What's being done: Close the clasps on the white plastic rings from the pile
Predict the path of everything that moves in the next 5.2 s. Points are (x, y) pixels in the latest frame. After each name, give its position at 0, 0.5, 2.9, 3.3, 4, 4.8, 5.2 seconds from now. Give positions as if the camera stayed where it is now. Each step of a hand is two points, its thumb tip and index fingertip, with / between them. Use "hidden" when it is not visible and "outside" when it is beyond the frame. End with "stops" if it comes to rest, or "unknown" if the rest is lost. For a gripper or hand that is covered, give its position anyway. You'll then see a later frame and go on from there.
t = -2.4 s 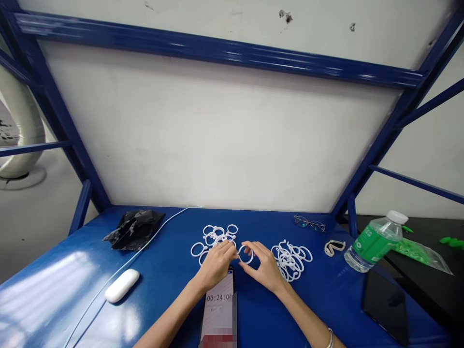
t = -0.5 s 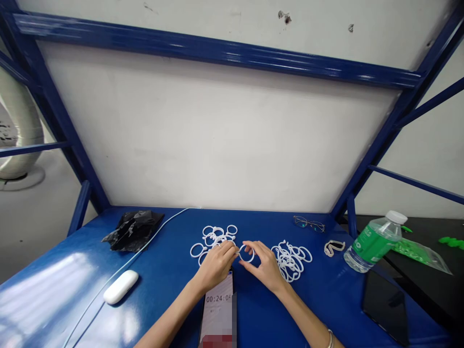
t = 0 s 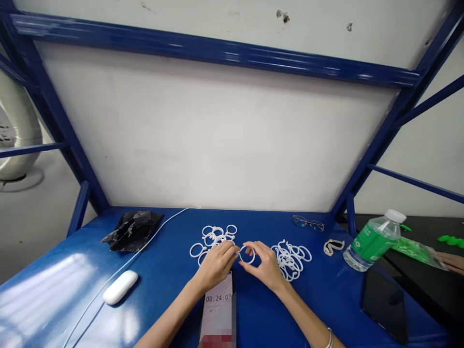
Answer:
right hand: (242, 259)/(243, 247) (242, 260)/(242, 247) (244, 296)/(234, 289) (236, 257)/(235, 242) (238, 259)/(237, 242) stops

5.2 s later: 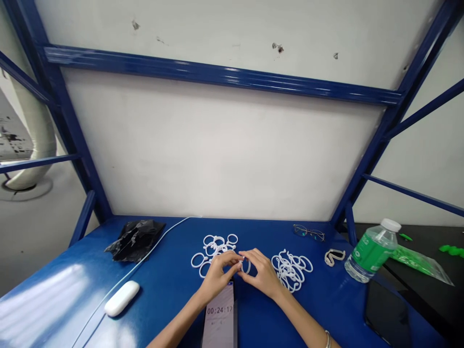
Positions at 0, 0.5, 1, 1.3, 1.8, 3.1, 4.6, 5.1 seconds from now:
right hand: (240, 271)/(238, 255) (239, 272)/(237, 256) (238, 272)/(237, 256) (240, 268)/(239, 248) (241, 267)/(238, 253) (244, 264)/(238, 258) (247, 259)/(240, 253) (246, 261)/(241, 253)

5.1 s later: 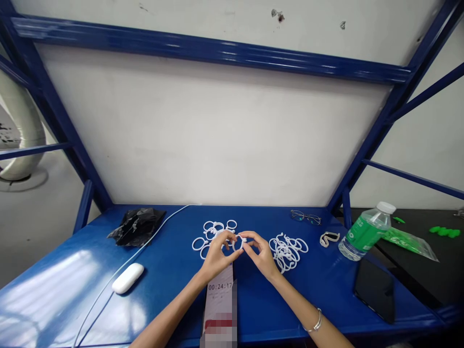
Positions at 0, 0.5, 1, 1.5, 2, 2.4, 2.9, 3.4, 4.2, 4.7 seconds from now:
left hand: (242, 247)/(238, 242) (240, 248)/(236, 244) (239, 248)/(235, 247) (240, 248)/(235, 249) (241, 249)/(236, 250) (236, 239)/(233, 255) (235, 237)/(234, 250) (244, 251)/(242, 235) (244, 254)/(242, 239) (243, 254)/(242, 239)
right hand: (244, 243)/(240, 236) (245, 243)/(242, 240) stops

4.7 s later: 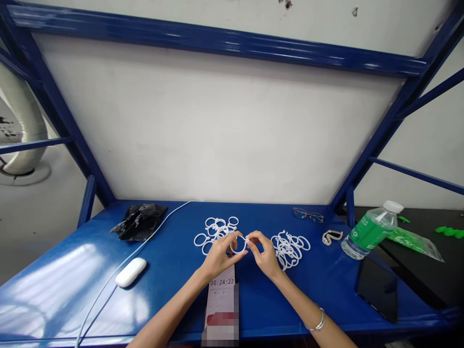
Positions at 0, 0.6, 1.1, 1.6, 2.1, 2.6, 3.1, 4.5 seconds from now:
white plastic clasp ring: (239, 245) (239, 245) (239, 245) (239, 243) (239, 243) (242, 242) (244, 250) (246, 236)
left hand: (245, 251)/(244, 236) (246, 252)/(244, 237) (246, 252)/(244, 238) (244, 249)/(244, 235) (243, 248)/(243, 236) (245, 244)/(244, 249) (246, 249)/(241, 258) (242, 242)/(242, 242)
right hand: (249, 241)/(246, 240) (249, 240)/(245, 243) (249, 240)/(246, 245) (248, 241)/(245, 238) (246, 241)/(241, 243) (245, 240)/(244, 245) (247, 241)/(247, 253) (247, 242)/(243, 244)

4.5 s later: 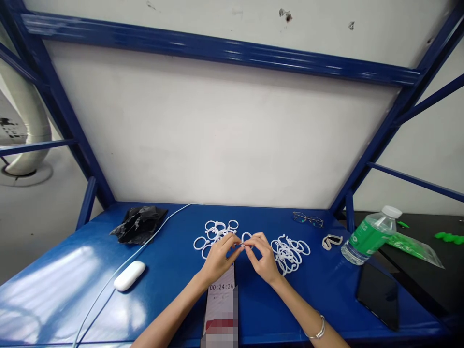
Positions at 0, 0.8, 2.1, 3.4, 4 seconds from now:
left hand: (242, 246)/(242, 246) (240, 244)/(242, 242) (239, 244)/(241, 235) (238, 242)/(242, 236) (238, 243)/(241, 239)
right hand: (247, 246)/(243, 248) (248, 246)/(247, 231) (247, 246)/(249, 229) (246, 247)/(246, 231) (245, 246)/(244, 230)

